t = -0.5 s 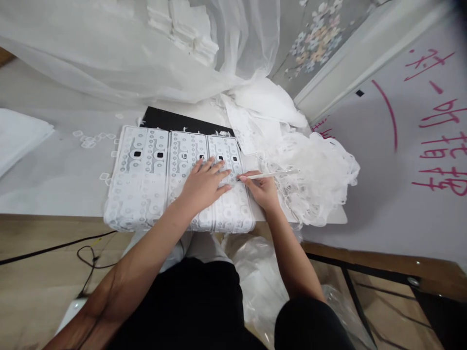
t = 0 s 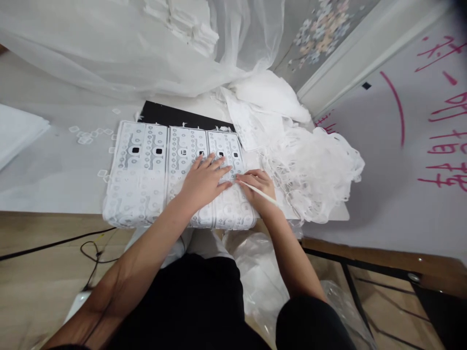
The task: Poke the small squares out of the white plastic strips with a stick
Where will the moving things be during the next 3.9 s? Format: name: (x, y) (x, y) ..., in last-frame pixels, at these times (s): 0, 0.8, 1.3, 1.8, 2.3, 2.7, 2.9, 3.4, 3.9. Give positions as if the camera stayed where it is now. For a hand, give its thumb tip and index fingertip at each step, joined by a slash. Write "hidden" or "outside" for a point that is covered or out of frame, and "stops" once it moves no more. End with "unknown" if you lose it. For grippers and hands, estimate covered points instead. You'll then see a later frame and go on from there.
white pointed stick: (259, 193) (269, 166) (295, 168) (290, 165) (284, 165) (271, 144) (252, 133) (249, 119) (258, 120)
stack of white perforated plastic strips: (180, 178) (180, 178) (180, 178) (180, 178) (180, 178) (183, 180) (183, 179) (193, 169) (197, 169)
left hand: (232, 181)/(231, 167) (228, 185)/(228, 167) (221, 176)/(224, 181) (222, 175)/(221, 183) (219, 178)/(222, 180) (155, 131)/(144, 123) (142, 140)/(129, 132) (191, 101)/(188, 76) (223, 145)/(226, 149)
right hand: (239, 181)/(235, 178) (256, 162)/(249, 161) (274, 155)/(269, 155) (270, 156)/(265, 158) (262, 158)/(259, 158) (245, 144)/(242, 147) (227, 142)/(229, 145) (240, 115)/(236, 120) (239, 118)/(235, 124)

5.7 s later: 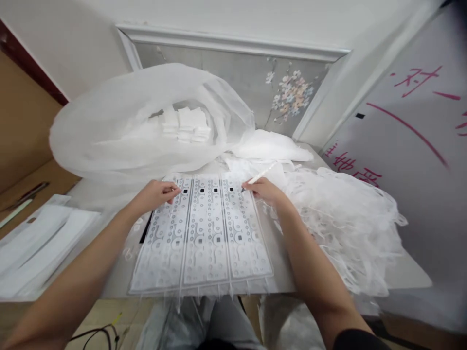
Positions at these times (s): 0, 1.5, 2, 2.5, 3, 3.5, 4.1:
white pointed stick: (259, 176) (199, 194) (194, 205) (202, 195) (212, 191) (211, 194) (212, 195)
left hand: (181, 189)/(177, 195) (176, 207)/(184, 194) (175, 209)/(184, 192) (177, 218)/(186, 189) stops
right hand: (243, 184)/(245, 188) (177, 203)/(180, 203) (176, 208)/(175, 210) (182, 196)/(182, 198) (193, 200)/(197, 201) (192, 203)/(193, 204) (195, 195)/(196, 196)

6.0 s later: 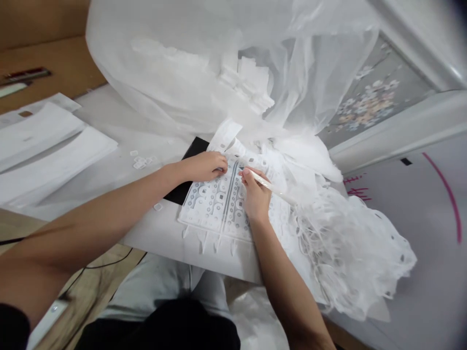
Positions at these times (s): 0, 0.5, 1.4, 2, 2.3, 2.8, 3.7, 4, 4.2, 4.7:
white pointed stick: (268, 186) (237, 196) (235, 196) (220, 230) (232, 218) (257, 209) (239, 232) (307, 214) (286, 211) (277, 187)
stack of white perforated plastic strips: (235, 196) (233, 193) (232, 192) (232, 192) (232, 192) (232, 192) (232, 192) (232, 192) (232, 192) (234, 183)
left hand: (221, 171)/(224, 177) (226, 163)/(224, 168) (202, 187)/(224, 170) (198, 196)/(222, 167) (198, 197)/(222, 167) (213, 199)/(229, 167) (214, 204)/(228, 173) (206, 201)/(226, 167) (198, 208)/(225, 173) (214, 187)/(226, 162)
right hand: (247, 170)/(244, 168) (206, 190)/(209, 197) (205, 191)/(207, 195) (205, 197)/(202, 202) (216, 189)/(212, 189) (230, 197)/(231, 197) (226, 200)/(222, 200) (285, 187)/(286, 189) (264, 193)/(263, 194) (254, 174)/(253, 178)

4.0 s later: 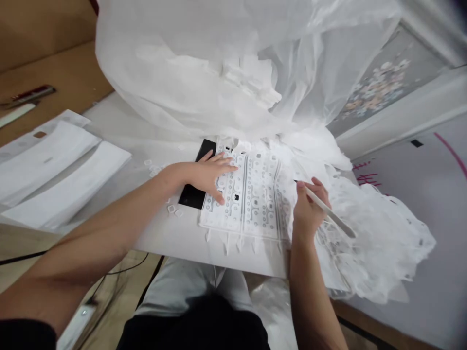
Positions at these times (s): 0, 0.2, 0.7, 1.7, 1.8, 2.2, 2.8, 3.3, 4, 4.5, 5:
white pointed stick: (325, 208) (304, 207) (291, 183) (252, 202) (251, 202) (242, 242) (274, 216) (273, 216) (261, 233) (303, 229) (291, 228)
stack of white perforated plastic strips: (247, 193) (247, 193) (248, 182) stops
left hand: (223, 203)/(238, 167) (218, 211)/(237, 173) (228, 188)/(236, 162) (210, 203)/(232, 171) (210, 203)/(232, 170) (211, 205)/(233, 170) (212, 205)/(233, 169) (213, 206)/(233, 168) (213, 205)/(233, 168) (228, 200)/(237, 169) (250, 217)/(259, 194)
right hand: (300, 183)/(300, 184) (279, 190)/(277, 191) (267, 172)/(265, 175) (218, 202)/(222, 206) (218, 202)/(221, 206) (218, 213)/(213, 216) (243, 209)/(243, 209) (237, 212)/(237, 212) (238, 206)/(235, 208) (268, 212)/(265, 210) (260, 219)/(258, 218)

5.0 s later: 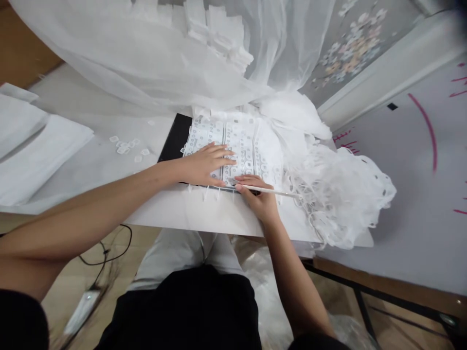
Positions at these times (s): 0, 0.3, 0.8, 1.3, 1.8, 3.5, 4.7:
white pointed stick: (266, 191) (265, 191) (249, 212) (274, 186) (286, 195) (293, 185) (257, 132)
left hand: (227, 186)/(237, 164) (226, 186)/(236, 164) (226, 185)/(226, 174) (225, 184)/(226, 183) (223, 184)/(230, 188) (221, 187)/(232, 194) (252, 191)/(233, 191)
right hand: (237, 186)/(236, 185) (236, 186)/(235, 185) (233, 187)/(229, 187) (249, 175)/(246, 179) (256, 189)/(254, 187) (269, 175)/(262, 177) (239, 134)/(236, 139)

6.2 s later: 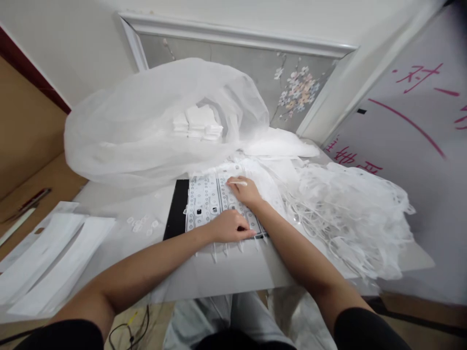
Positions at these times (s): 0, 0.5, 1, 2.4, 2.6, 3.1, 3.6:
white pointed stick: (238, 183) (260, 179) (261, 175) (256, 184) (254, 187) (266, 175) (246, 176)
left hand: (257, 233)/(240, 237) (249, 214)/(248, 217) (226, 194)/(223, 183) stops
right hand: (228, 182)/(228, 185) (247, 180)/(246, 183) (243, 183)/(242, 186) (241, 186)/(238, 188) (240, 186)/(237, 188) (248, 175)/(245, 178) (229, 182)/(228, 188)

